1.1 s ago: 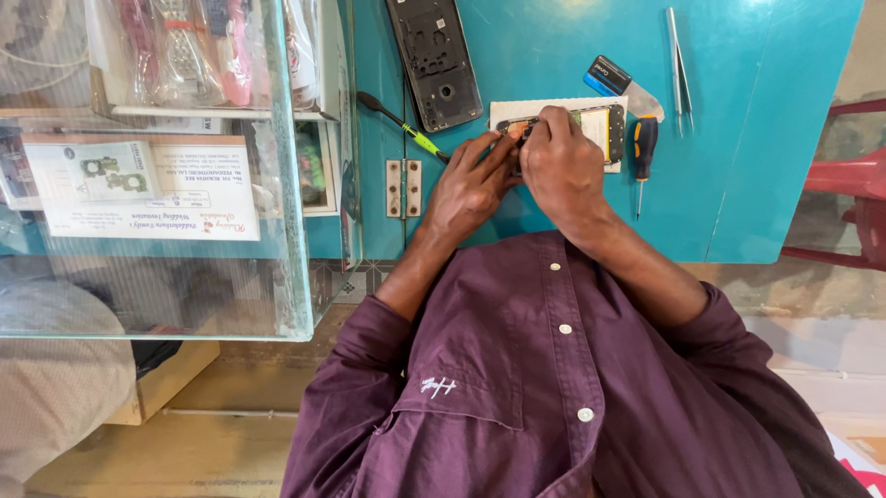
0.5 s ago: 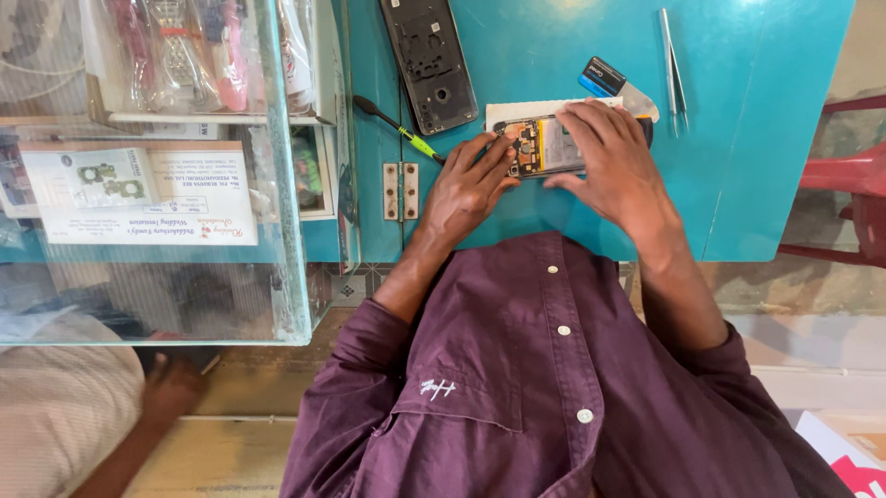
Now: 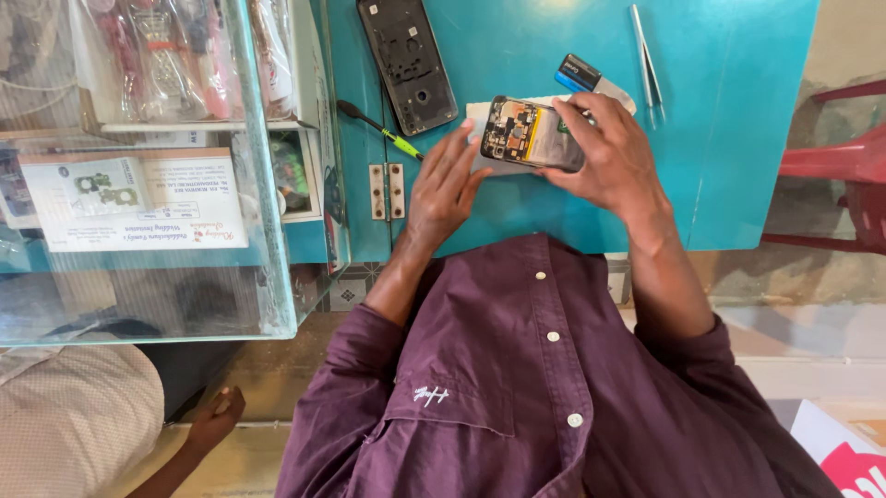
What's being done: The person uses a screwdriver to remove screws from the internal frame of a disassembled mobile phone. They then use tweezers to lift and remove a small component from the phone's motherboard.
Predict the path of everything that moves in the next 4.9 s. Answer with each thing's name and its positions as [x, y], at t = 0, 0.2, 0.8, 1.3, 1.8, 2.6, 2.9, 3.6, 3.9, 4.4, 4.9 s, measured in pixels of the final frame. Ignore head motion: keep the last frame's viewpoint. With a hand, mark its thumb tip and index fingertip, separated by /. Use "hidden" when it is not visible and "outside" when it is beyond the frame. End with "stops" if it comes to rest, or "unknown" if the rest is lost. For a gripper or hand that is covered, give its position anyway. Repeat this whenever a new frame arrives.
opened smartphone with exposed motherboard: [540, 136] [536, 129] [525, 169] [522, 182] [510, 187] [510, 176] [516, 175] [509, 168] [508, 168] [502, 168] [499, 170]
left hand: [490, 169]/[476, 132] [470, 163]/[482, 117] [479, 164]/[527, 141] [490, 181]/[519, 163] [480, 176]/[507, 171] [486, 164]/[507, 162] [496, 167]/[506, 159] [481, 152]/[509, 151] [476, 148]/[510, 147] [468, 142]/[516, 143] [470, 144]/[510, 145]
right hand: [545, 174]/[557, 104] [522, 179]/[560, 115] [549, 160]/[553, 124] [536, 173]/[531, 153] [526, 175]/[520, 157] [524, 167]/[515, 151] [528, 168]/[519, 155] [521, 153]/[512, 137] [521, 155]/[514, 137] [536, 144]/[535, 121] [531, 145]/[531, 127]

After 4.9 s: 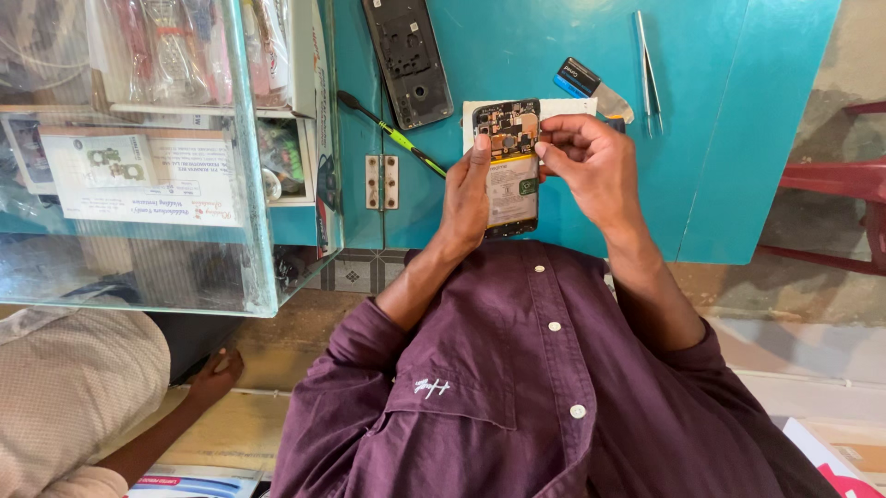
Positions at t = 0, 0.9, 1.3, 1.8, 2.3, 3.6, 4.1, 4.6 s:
opened smartphone with exposed motherboard: [508, 167] [512, 164] [512, 164] [513, 163] [502, 165] [488, 167] [508, 159] [515, 159]
small phone camera module: hidden hidden hidden hidden [542, 133] [401, 53] stops
left hand: [480, 141]/[521, 143] [499, 150]/[514, 145] [497, 149]/[514, 146] [495, 146]/[515, 140] [472, 143]/[508, 138] [455, 142]/[500, 139] [466, 139]/[512, 132] [488, 159]/[524, 156]
right hand: [541, 144]/[543, 125] [529, 141]/[535, 121] [532, 138]/[538, 120] [536, 136]/[542, 120] [534, 135]/[540, 118] [462, 20]/[467, 11] [511, 154]/[514, 140] [516, 164]/[522, 126]

